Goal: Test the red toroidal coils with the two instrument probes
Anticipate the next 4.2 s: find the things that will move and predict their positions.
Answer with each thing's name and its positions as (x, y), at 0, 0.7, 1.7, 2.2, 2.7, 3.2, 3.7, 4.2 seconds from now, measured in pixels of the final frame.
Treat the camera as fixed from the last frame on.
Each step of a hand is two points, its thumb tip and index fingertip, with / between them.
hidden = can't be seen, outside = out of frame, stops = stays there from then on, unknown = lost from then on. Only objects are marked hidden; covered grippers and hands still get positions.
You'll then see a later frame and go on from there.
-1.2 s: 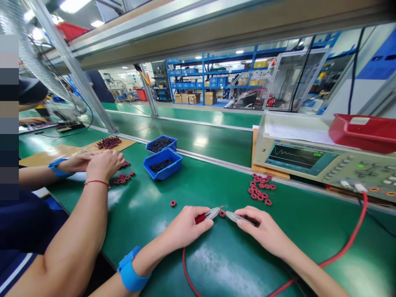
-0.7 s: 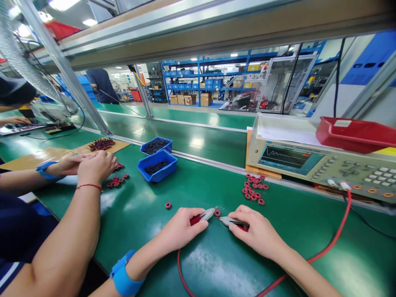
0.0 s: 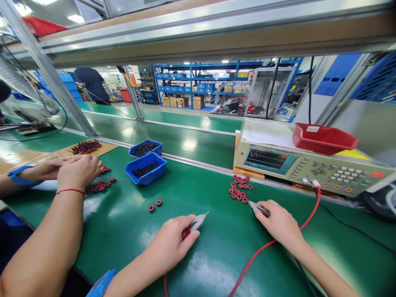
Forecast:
grey test clip probe with black lead: (257, 208) (230, 222) (231, 225) (229, 225) (230, 223) (230, 222) (229, 219) (228, 219)
red toroidal coil: (244, 200) (216, 217) stops
left hand: (198, 232)/(198, 233) (202, 231)/(205, 231) (204, 228)/(207, 232) stops
right hand: (257, 209)/(256, 210) (232, 224)/(229, 224) (231, 226)/(227, 228) (229, 227)/(226, 229) (230, 224)/(225, 226) (229, 222)/(224, 224) stops

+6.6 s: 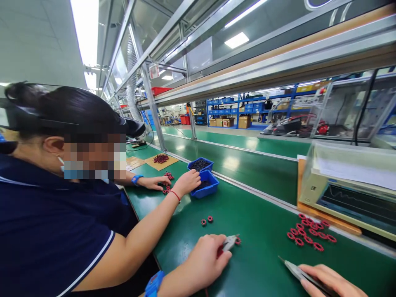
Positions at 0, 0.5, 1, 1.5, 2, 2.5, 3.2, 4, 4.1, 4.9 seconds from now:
grey test clip probe with red lead: (228, 243) (260, 253) (257, 247) (261, 254) stops
grey test clip probe with black lead: (307, 271) (325, 266) (299, 264) (296, 271) (296, 271) (303, 270) (300, 267) (295, 257) (293, 256) (291, 256)
red toroidal coil: (238, 241) (219, 229) stops
red toroidal coil: (299, 242) (299, 242) (277, 247) (276, 251) stops
left hand: (232, 256)/(228, 260) (261, 263)/(255, 268) (260, 255)/(260, 263) (262, 264)/(265, 258) (262, 264)/(264, 259) (263, 267)/(264, 260) stops

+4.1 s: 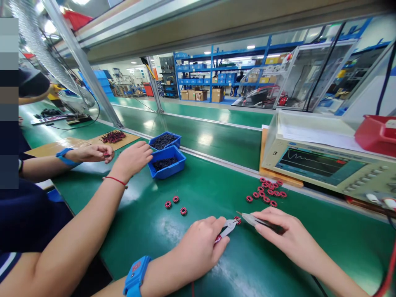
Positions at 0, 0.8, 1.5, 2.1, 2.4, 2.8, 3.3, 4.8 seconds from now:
grey test clip probe with red lead: (226, 229) (227, 228) (226, 227) (209, 219) (219, 219) (220, 217) (213, 216) (230, 236)
grey test clip probe with black lead: (254, 220) (252, 221) (253, 229) (268, 212) (256, 210) (249, 217) (246, 219) (276, 239)
red toroidal coil: (238, 220) (238, 220) (238, 219) (189, 193) stops
red toroidal coil: (249, 199) (249, 199) (249, 199) (249, 199) (239, 203) (233, 212) (232, 215) (248, 238)
left hand: (226, 238)/(228, 231) (226, 239)/(228, 230) (226, 239)/(229, 231) (208, 230)/(210, 219) (221, 229)/(223, 225) (222, 225)/(224, 221) (215, 223)/(217, 219) (233, 248)/(233, 254)
right hand: (255, 225)/(247, 220) (254, 225)/(246, 222) (257, 234)/(249, 234) (268, 212)/(266, 216) (257, 212)/(251, 207) (251, 219)/(244, 214) (250, 221)/(241, 216) (280, 246)/(269, 234)

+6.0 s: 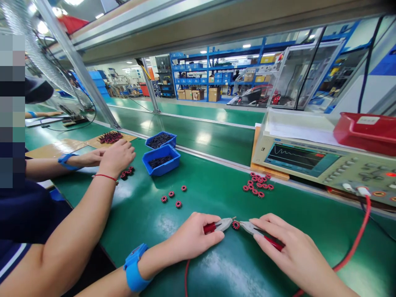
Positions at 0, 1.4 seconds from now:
grey test clip probe with black lead: (253, 229) (260, 240)
right hand: (258, 234)/(247, 227) (264, 243)/(253, 239)

